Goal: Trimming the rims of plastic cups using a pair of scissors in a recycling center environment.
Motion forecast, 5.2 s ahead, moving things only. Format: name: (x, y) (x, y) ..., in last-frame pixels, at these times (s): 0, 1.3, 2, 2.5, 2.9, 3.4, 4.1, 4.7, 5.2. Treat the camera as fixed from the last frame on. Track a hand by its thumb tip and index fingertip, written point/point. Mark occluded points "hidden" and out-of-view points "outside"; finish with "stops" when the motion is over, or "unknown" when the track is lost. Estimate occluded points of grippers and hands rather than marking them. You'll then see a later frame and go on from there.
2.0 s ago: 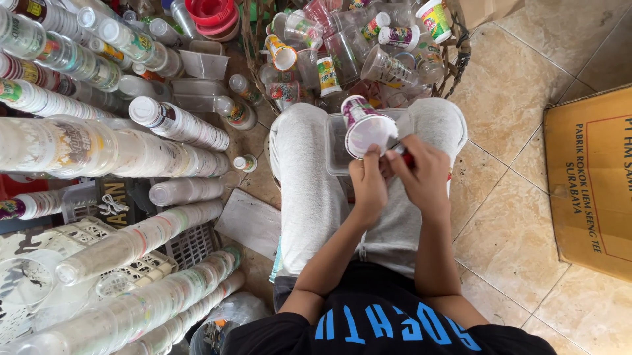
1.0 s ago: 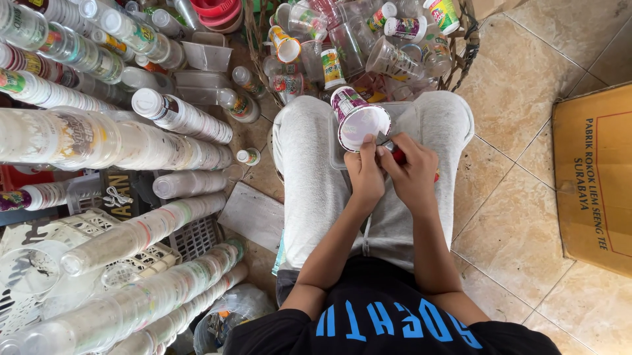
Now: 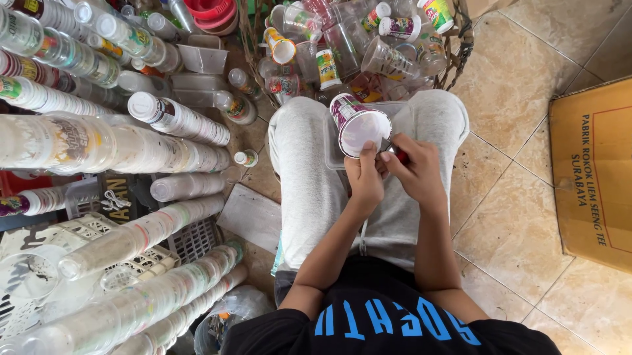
purple and white plastic cup: (359, 125) (364, 134) (355, 127) (351, 125) (355, 117) (356, 115) (343, 109) (358, 108) (360, 107)
red utility knife: (399, 155) (406, 145) (394, 152) (390, 151) (392, 144) (397, 150) (407, 152) (415, 147) (416, 147)
left hand: (372, 140)/(375, 169) (378, 139)/(388, 169) (368, 137)/(374, 160) (366, 138)/(373, 161) (368, 131)/(376, 161) (365, 129)/(366, 166) (350, 128)/(356, 164) (380, 135)/(375, 148) (385, 134)/(372, 151)
right hand: (381, 150)/(392, 158) (399, 135)/(400, 154) (376, 147)/(388, 155) (371, 140)/(381, 151) (376, 137)/(393, 126) (377, 143)/(382, 146) (397, 137)/(401, 112) (392, 127)/(414, 106) (391, 129)/(418, 128)

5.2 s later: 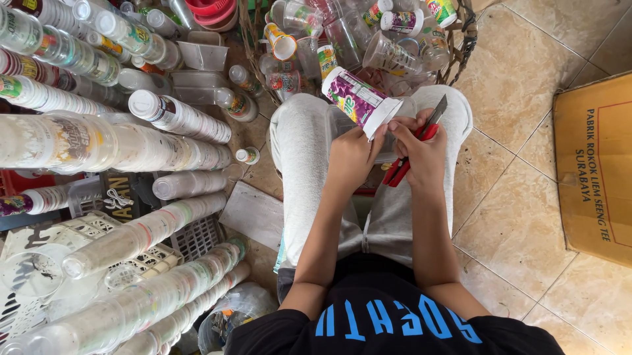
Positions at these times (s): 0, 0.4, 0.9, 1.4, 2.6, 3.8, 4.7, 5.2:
purple and white plastic cup: (359, 102) (361, 102) (368, 110) (359, 107) (362, 109) (379, 118) stops
left hand: (385, 129)/(372, 146) (382, 128)/(367, 155) (372, 123)/(359, 158) (365, 123)/(359, 159) (366, 125)/(354, 160) (375, 133)/(355, 166) (381, 135)/(361, 166) (382, 137)/(359, 167)
right hand: (392, 124)/(419, 123) (392, 127)/(422, 125) (391, 128)/(423, 128) (384, 129)/(420, 132) (392, 132)/(426, 134) (384, 152)/(398, 130) (390, 149)/(408, 117) (389, 153)/(406, 122)

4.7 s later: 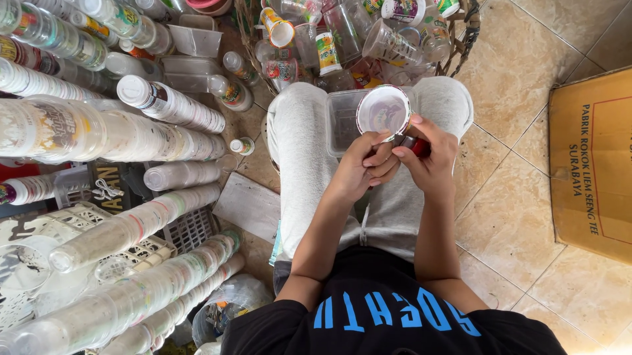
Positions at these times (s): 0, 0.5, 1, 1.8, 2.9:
purple and white plastic cup: (384, 112) (386, 114) (391, 115) (357, 107) (358, 106)
red utility knife: (416, 146) (418, 148) (426, 139) (426, 136) (409, 146)
left hand: (383, 130)/(363, 162) (384, 132)/(360, 163) (393, 134)/(370, 165) (367, 120)/(371, 163) (378, 131)/(359, 164)
right hand: (392, 144)/(412, 112) (391, 149)/(409, 117) (404, 136)/(422, 102) (422, 136)/(410, 109) (391, 127)/(391, 128)

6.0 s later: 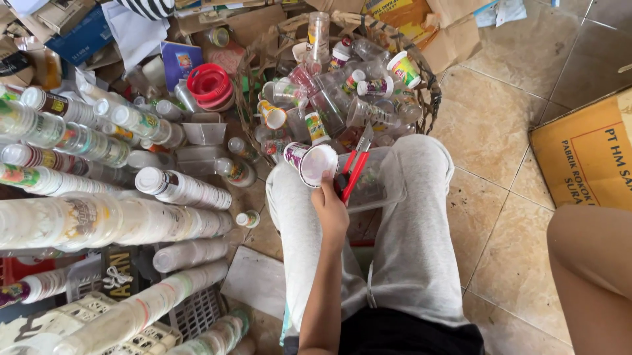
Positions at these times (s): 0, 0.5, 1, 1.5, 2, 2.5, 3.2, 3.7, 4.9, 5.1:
purple and white plastic cup: (311, 163) (310, 163) (307, 167) (324, 168) (323, 168) (333, 169) (339, 172) (327, 177) (323, 187) (321, 188)
red utility knife: (355, 164) (352, 166) (350, 168) (387, 180) (386, 179) (394, 183) (396, 184) (402, 182) (364, 211) (367, 217)
left hand: (324, 177)/(342, 203) (322, 174)/(341, 195) (318, 178)/(339, 199) (340, 182)/(365, 191) (337, 179)/(358, 203) (354, 186)/(353, 207) (356, 190)/(351, 214) (343, 194)/(352, 223) (333, 198)/(348, 239) (330, 198)/(347, 238)

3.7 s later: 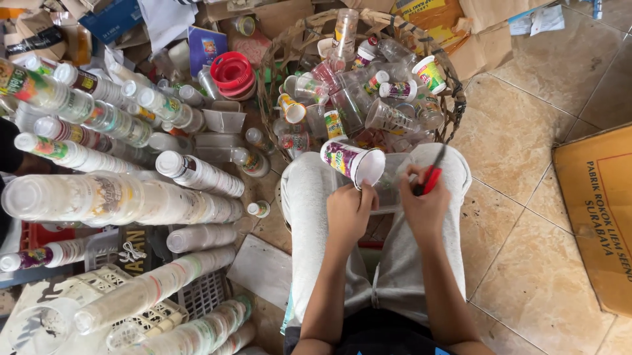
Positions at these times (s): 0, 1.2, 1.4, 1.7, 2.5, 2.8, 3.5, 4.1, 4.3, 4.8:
purple and white plastic cup: (354, 163) (351, 173) (350, 174) (347, 180) (353, 182) (352, 182) (336, 174) (314, 168) (317, 166) (329, 164)
red utility knife: (431, 177) (390, 202) (392, 208) (395, 218) (404, 226) (401, 225) (440, 176) (404, 194) (404, 187) (408, 196)
left hand: (368, 182)/(374, 213) (360, 186)/(371, 228) (357, 185)/(370, 228) (359, 196)/(375, 238) (365, 208)/(375, 244) (372, 206)/(379, 242) (350, 188)/(368, 222) (327, 182)/(346, 214) (330, 180)/(348, 214) (338, 178)/(351, 215)
right hand: (405, 175)/(419, 186) (376, 205)/(381, 187) (378, 213)/(384, 184) (387, 226)/(393, 192) (390, 231)/(396, 208) (391, 226)/(390, 205) (427, 173)/(434, 149) (387, 199)/(387, 189) (386, 192)/(389, 188) (405, 183)/(390, 183)

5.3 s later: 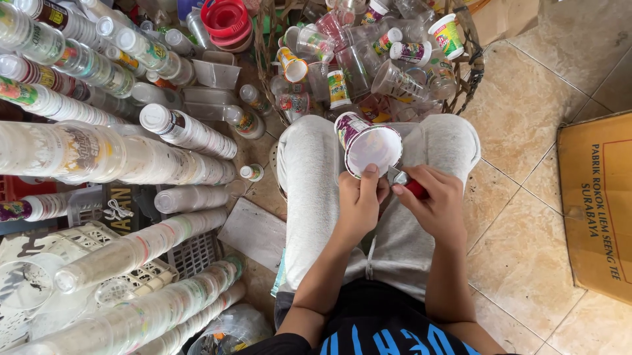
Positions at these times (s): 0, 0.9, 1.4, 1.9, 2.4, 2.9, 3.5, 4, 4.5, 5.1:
purple and white plastic cup: (367, 144) (359, 147) (370, 148) (380, 135) (414, 123) (403, 115) (385, 125) (379, 130) (370, 134) (367, 133)
red utility knife: (409, 184) (406, 177) (413, 162) (446, 159) (460, 161) (442, 166) (418, 166) (412, 164) (409, 165) (406, 160)
left hand: (372, 162)/(379, 208) (374, 158)/(386, 200) (385, 163)/(402, 198) (387, 161)/(374, 196) (402, 163)/(391, 157) (398, 148)/(385, 148) (397, 158)/(384, 165) (392, 155)/(380, 167) (391, 156)/(376, 172) (385, 156)/(371, 175)
right hand: (391, 183)/(397, 176) (391, 172)/(398, 176) (396, 152)/(398, 159) (417, 148)/(427, 134) (433, 143)/(443, 145) (424, 148)/(423, 148) (406, 159)/(415, 176) (401, 155)/(413, 176) (397, 158)/(408, 179) (395, 155)/(407, 174)

